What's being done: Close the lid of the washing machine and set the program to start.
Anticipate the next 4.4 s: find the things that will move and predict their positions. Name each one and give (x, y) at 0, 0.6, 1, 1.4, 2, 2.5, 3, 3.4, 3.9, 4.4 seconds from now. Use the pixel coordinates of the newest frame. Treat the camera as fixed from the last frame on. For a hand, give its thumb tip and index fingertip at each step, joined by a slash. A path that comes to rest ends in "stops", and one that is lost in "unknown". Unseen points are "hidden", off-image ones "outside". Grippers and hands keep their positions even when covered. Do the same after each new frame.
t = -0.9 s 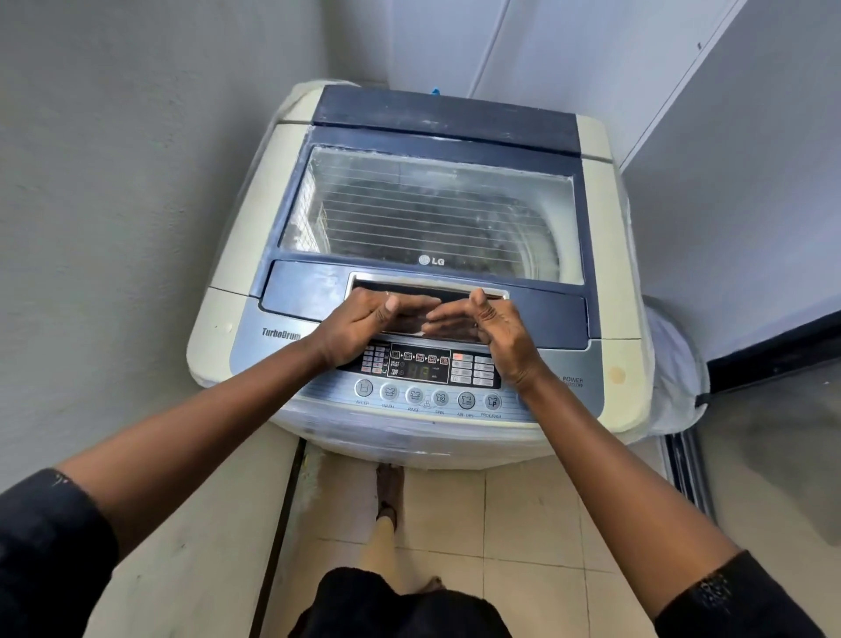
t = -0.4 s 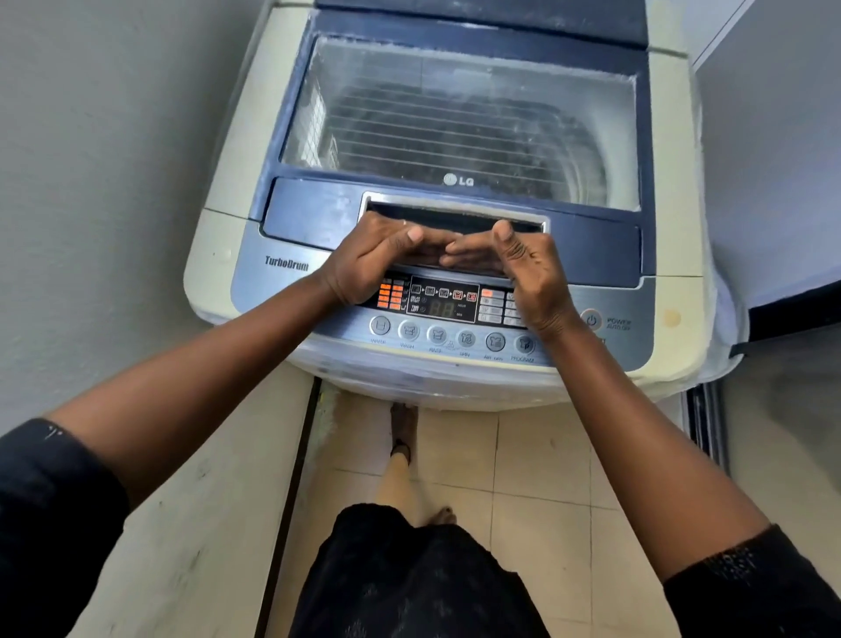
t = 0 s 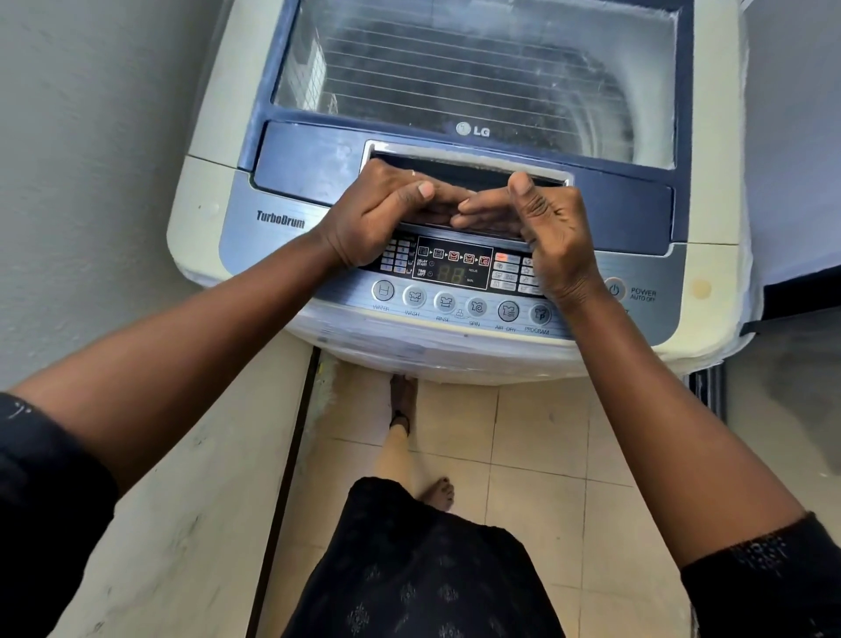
left hand: (434, 178)/(466, 185) (436, 180)/(469, 190) (438, 183)/(471, 196) (457, 185)/(486, 189) (454, 187)/(481, 194) (452, 183)/(479, 189) stops
right hand: (510, 176)/(461, 196) (526, 160)/(467, 203) (514, 160)/(462, 212) (534, 172)/(476, 207) (518, 187)/(475, 199) (515, 185)/(473, 195) stops

